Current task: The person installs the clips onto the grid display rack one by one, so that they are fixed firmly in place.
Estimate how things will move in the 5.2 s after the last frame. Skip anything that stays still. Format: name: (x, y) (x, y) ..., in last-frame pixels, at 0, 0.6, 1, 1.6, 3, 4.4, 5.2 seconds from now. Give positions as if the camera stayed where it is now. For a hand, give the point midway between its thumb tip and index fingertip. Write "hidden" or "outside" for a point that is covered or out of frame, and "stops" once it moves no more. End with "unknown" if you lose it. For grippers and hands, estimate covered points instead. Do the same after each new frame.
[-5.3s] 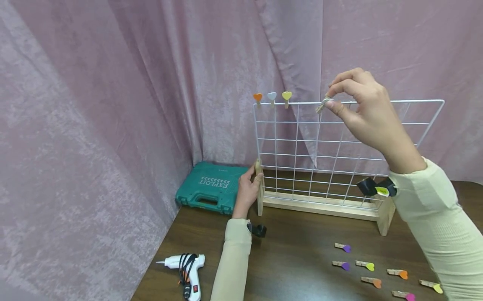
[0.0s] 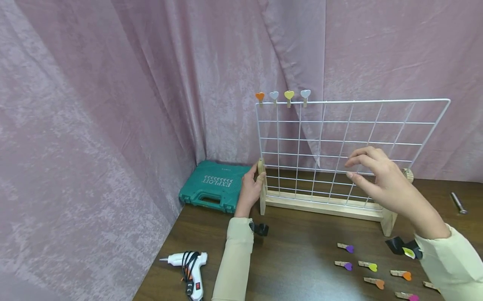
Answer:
purple heart clip: (346, 247) (346, 247) (346, 247) (346, 247) (342, 241) (346, 193) (342, 152)
right hand: (345, 173) (345, 199) (344, 217) (341, 242) (343, 243) (344, 191) (342, 149)

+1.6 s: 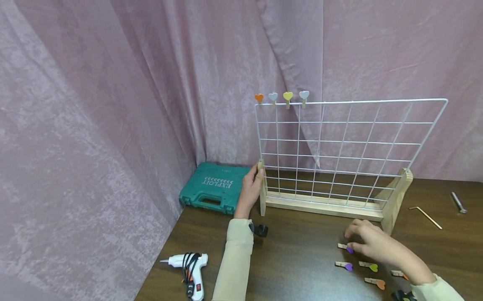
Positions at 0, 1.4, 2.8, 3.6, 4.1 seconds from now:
purple heart clip: (346, 247) (342, 241) (345, 193) (341, 152) (337, 126)
right hand: (342, 242) (344, 243) (343, 191) (341, 149) (336, 123)

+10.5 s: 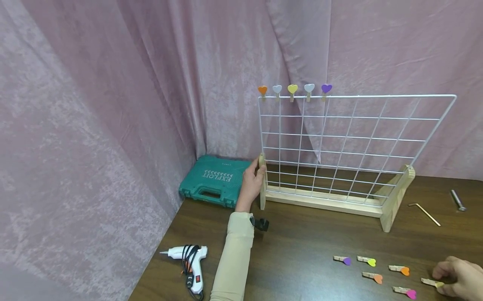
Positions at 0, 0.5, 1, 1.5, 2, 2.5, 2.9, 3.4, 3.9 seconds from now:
yellow heart clip: (433, 283) (431, 277) (430, 273) (419, 250) (408, 225) (396, 196) (382, 176) (371, 139) (365, 97)

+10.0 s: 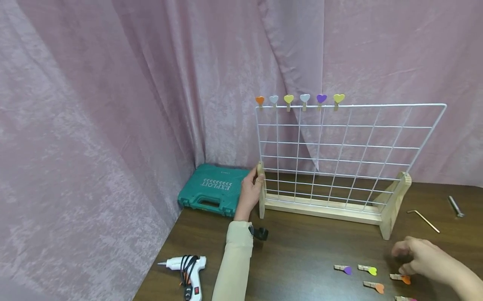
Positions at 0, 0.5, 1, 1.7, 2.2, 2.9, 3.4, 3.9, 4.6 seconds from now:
orange heart clip: (401, 278) (401, 278) (397, 275) (390, 261) (387, 251) (392, 233) (394, 208) (389, 173) (382, 107)
right hand: (393, 264) (398, 272) (400, 277) (392, 265) (387, 253) (390, 230) (395, 207) (388, 170) (384, 104)

